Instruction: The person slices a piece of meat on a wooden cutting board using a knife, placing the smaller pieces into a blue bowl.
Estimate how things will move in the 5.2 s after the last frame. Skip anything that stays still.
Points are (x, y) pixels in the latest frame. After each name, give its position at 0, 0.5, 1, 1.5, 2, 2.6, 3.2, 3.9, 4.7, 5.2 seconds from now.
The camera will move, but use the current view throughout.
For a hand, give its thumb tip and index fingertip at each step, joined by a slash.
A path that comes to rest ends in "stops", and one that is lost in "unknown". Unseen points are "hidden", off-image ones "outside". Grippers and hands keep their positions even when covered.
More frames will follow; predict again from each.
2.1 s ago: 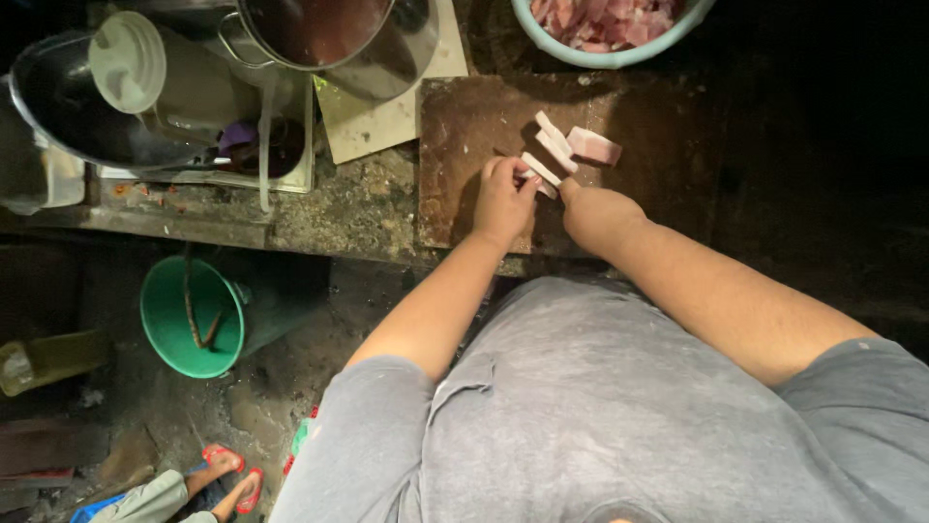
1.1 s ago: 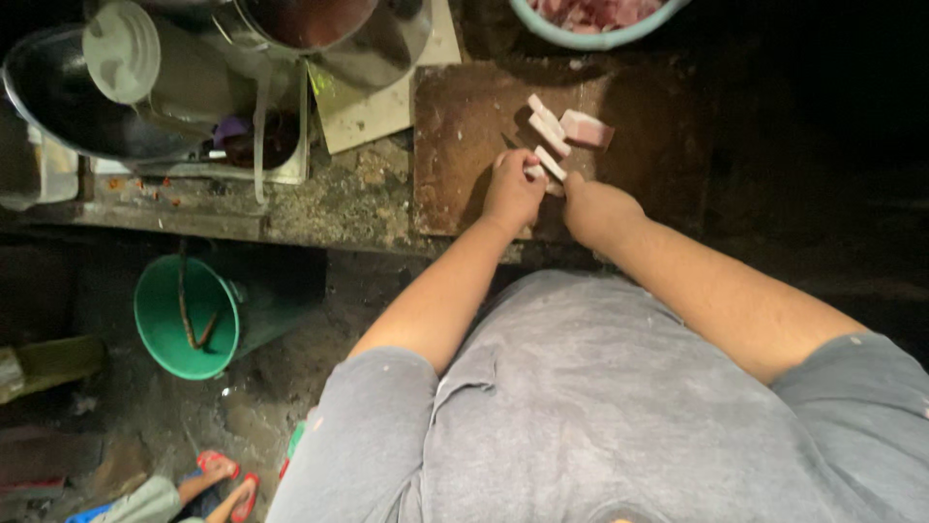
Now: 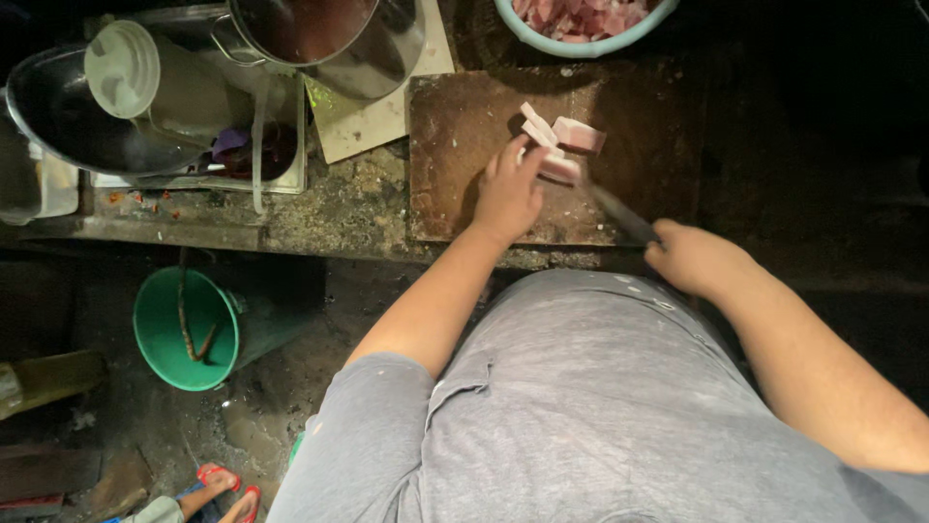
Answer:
knife with blue handle: (624, 216) (663, 207) (659, 199) (675, 214) (668, 209) (632, 189) (638, 196) (646, 185) (611, 197) (628, 162)
pink pork strip with white fat: hidden hidden hidden (494, 145) (494, 145) (494, 145) (494, 145) (492, 141) (490, 137) (566, 172)
short fatty pork strip: (559, 170) (559, 170) (559, 170) hidden hidden (553, 159) (551, 161) (530, 128) stops
pink pork strip with white fat: (541, 138) (547, 136) (558, 158) hidden hidden hidden hidden (506, 125) (524, 120) (524, 120)
thick pork slice: (537, 121) (537, 121) (536, 118) (584, 133) (540, 140) (568, 136) (568, 136) (568, 136) (581, 156) (616, 120)
wide pork chunk: (579, 135) (579, 135) (579, 135) (579, 135) (579, 135) (579, 135) (579, 135) (579, 135) (579, 135) (639, 110)
left hand: (536, 190)/(543, 156) (530, 161)/(526, 150) (550, 161)/(566, 144) (598, 193)/(615, 170) (542, 185)/(552, 149) (555, 182)/(557, 156) (561, 190)/(558, 166) (558, 140)/(563, 101) (497, 159)/(493, 153) (565, 185)/(566, 171)
right hand: (647, 250)/(659, 243) (679, 248)/(693, 242) (677, 241)/(693, 239) (682, 255)/(694, 252) (689, 246)/(704, 237) (653, 232)/(671, 222) (655, 232)/(671, 219) (657, 221)/(675, 206) (621, 225)/(632, 215) (642, 200)/(656, 196)

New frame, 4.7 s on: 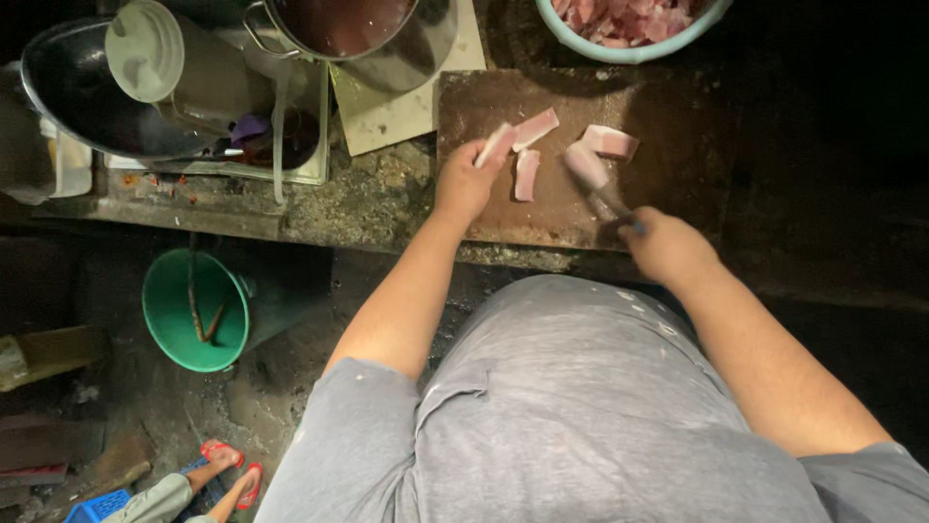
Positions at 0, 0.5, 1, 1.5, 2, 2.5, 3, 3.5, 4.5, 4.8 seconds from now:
knife with blue handle: (613, 205) (632, 171) (630, 196) (592, 210) (589, 207) (591, 205) (585, 197) (589, 217) (594, 202) (594, 201)
pink pork strip with white fat: (495, 145) (568, 185) (581, 168) (581, 167) (581, 164) (582, 164) (583, 159) (584, 165) (591, 158) (589, 155)
thick pork slice: (585, 166) (623, 130) (624, 122) stops
wide pork chunk: (610, 142) (645, 123) (648, 113) stops
left hand: (501, 160)/(497, 154) (568, 190)/(569, 176) (555, 193)/(553, 158) (558, 190)/(548, 175) (559, 191)/(550, 177) (562, 195)/(550, 185) (562, 197)/(554, 184) (558, 192)/(550, 179) (560, 187)/(552, 170) (562, 184)/(553, 170)
right hand: (620, 234)/(632, 224) (644, 210)/(658, 206) (639, 234)/(651, 224) (613, 253)/(610, 207) (609, 246)/(625, 247) (609, 243)/(625, 246) (602, 229)/(614, 235) (605, 246)/(617, 249) (618, 239)/(633, 246) (616, 238)/(631, 247)

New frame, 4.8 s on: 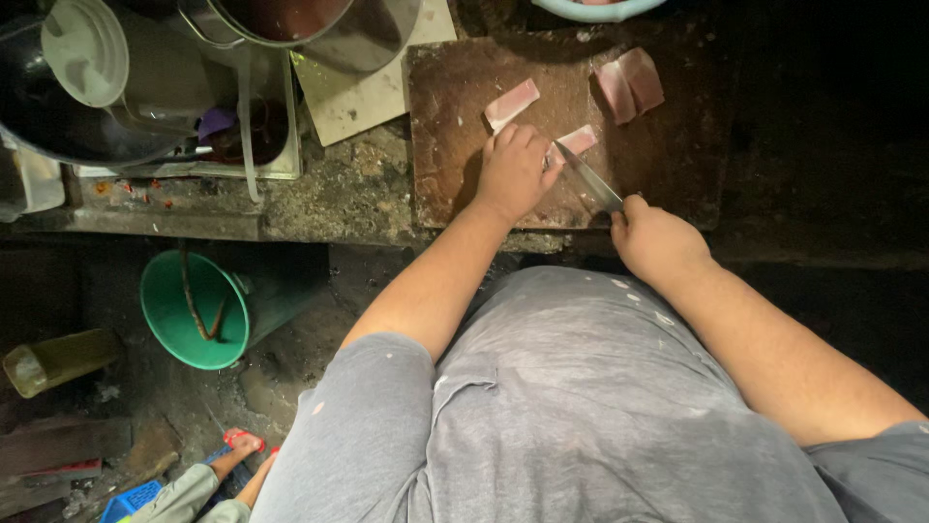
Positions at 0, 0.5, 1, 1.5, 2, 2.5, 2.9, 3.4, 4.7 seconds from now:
knife with blue handle: (591, 179) (590, 179) (553, 139) (605, 210) (605, 191) (600, 182) (598, 179) (598, 170) (623, 184)
left hand: (556, 163)/(545, 148) (558, 167)/(547, 152) (555, 172)/(547, 153) (546, 167)/(555, 139) (556, 164)/(550, 156) (566, 160)/(552, 151) (565, 162)/(554, 153) (566, 161)/(553, 155) (578, 166)/(562, 144)
right hand: (617, 218)/(634, 225) (617, 215)/(636, 220) (579, 181)/(589, 178) (628, 246)/(646, 250) (625, 228)/(640, 235) (622, 224)/(638, 226) (620, 218)/(636, 223) (618, 212)/(635, 220) (642, 227)/(658, 233)

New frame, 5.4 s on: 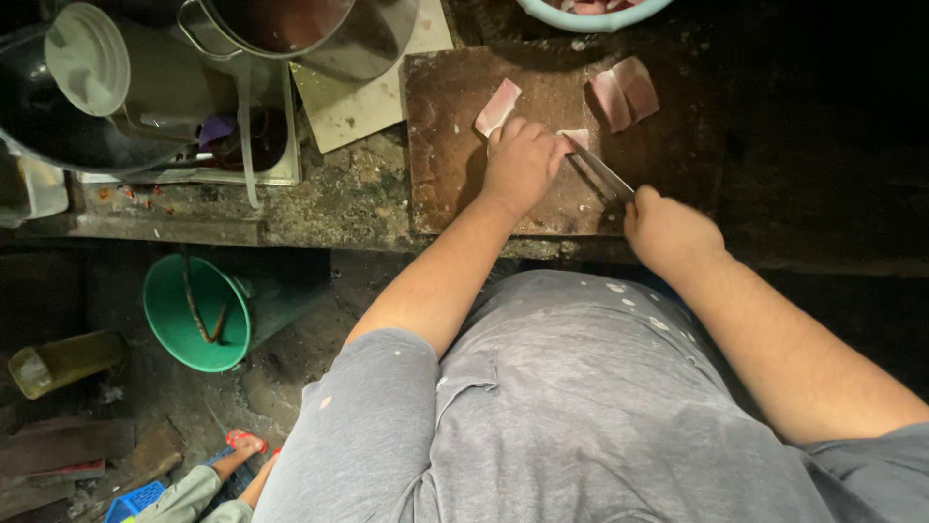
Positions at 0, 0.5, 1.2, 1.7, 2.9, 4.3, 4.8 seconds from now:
knife with blue handle: (602, 171) (567, 133) (622, 183) (609, 176) (650, 206) (650, 200) (644, 197)
pink pork strip with white fat: (573, 139) (574, 144) (580, 144) (579, 143) (557, 149) hidden hidden
left hand: (562, 149)/(552, 147) (561, 154)/(549, 152) (579, 160)/(572, 145) (576, 155)/(567, 145) (512, 174)/(520, 128) (574, 169)/(587, 159) outside
right hand: (629, 208)/(645, 217) (588, 169)/(601, 175) (639, 223)/(656, 229) (631, 214)/(646, 224) (668, 241)/(685, 244) (670, 231)/(686, 229) (668, 233)/(685, 229)

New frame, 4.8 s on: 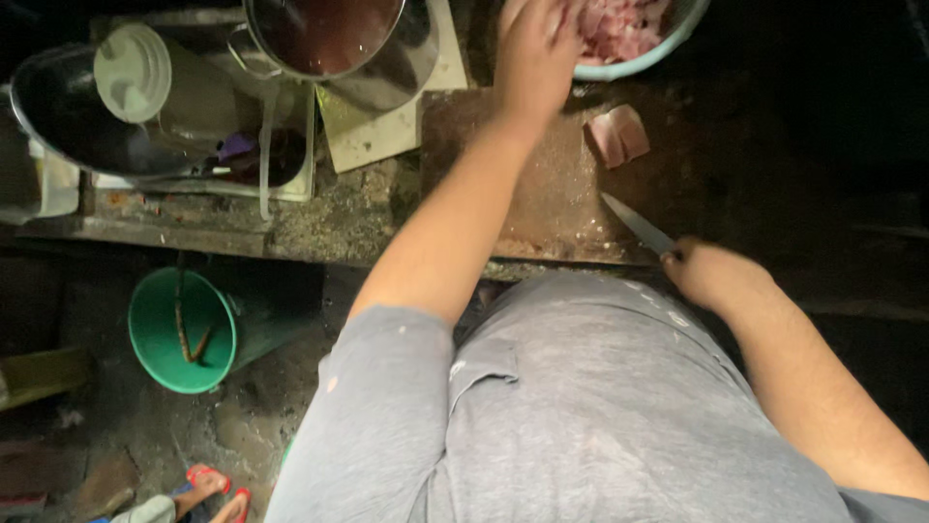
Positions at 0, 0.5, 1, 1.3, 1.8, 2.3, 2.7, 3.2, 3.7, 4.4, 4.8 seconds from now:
knife with blue handle: (640, 227) (648, 216) (629, 188) (619, 193) (581, 207) (560, 192) (593, 229) (582, 203) (572, 197) (595, 222) (588, 200)
short fatty pork strip: (505, 183) (506, 186) (551, 169) (553, 170) (560, 171) stops
left hand: (571, 20)/outside (500, 172)/(494, 168) (550, 181)/(549, 163) (534, 174)/(540, 164) (538, 189)/(536, 183) (541, 193)/(536, 190) (525, 174)/(522, 171) (547, 194)/(539, 189) (548, 195)/(540, 189) (542, 191)/(545, 172) (557, 188)/(546, 173)
right hand: (663, 260)/(678, 258) (664, 253)/(679, 239) (640, 227)/(652, 207) (639, 233)/(652, 219) (604, 236)/(622, 240) (582, 221)/(598, 227) (615, 255)/(633, 258) (606, 236)/(625, 243) (592, 228)/(608, 233) (621, 253)/(638, 257) (613, 235)/(632, 243)

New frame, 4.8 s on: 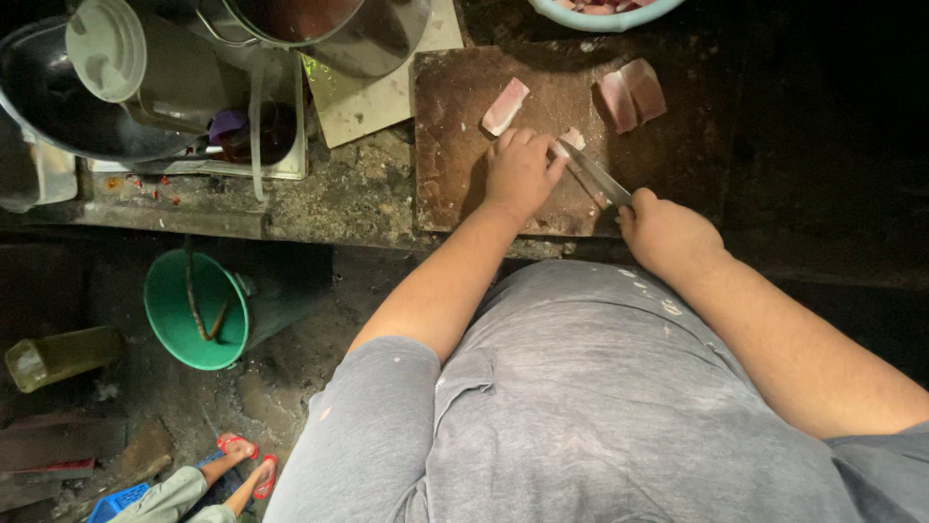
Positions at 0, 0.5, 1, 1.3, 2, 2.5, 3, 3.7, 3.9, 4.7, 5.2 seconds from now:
knife with blue handle: (597, 174) (573, 155) (612, 200) (601, 171) (603, 179) (628, 212) (635, 215) (631, 214) (633, 214) (637, 215) (642, 217)
short fatty pork strip: (569, 142) (570, 145) (569, 145) (568, 141) (569, 140) (545, 140) (577, 131) (562, 152) (558, 157) hidden hidden
left hand: (563, 161)/(551, 144) (562, 162)/(553, 157) (542, 154)/(557, 131) (568, 157)/(560, 146) (562, 149)/(555, 131) (540, 168)/(518, 126) (572, 153)/(586, 137) (566, 180)/(578, 171) (561, 167)/(569, 150) (608, 123)/(630, 103) (601, 120)/(619, 95)
right hand: (624, 211)/(645, 219) (599, 191)/(615, 195) (643, 236)/(660, 240) (629, 209)/(646, 218) (623, 215)/(640, 215) (649, 244)/(670, 243) (658, 248)/(676, 245) (656, 247)/(676, 246) (657, 248)/(676, 247) (660, 247)/(680, 245) (663, 245)/(683, 244)

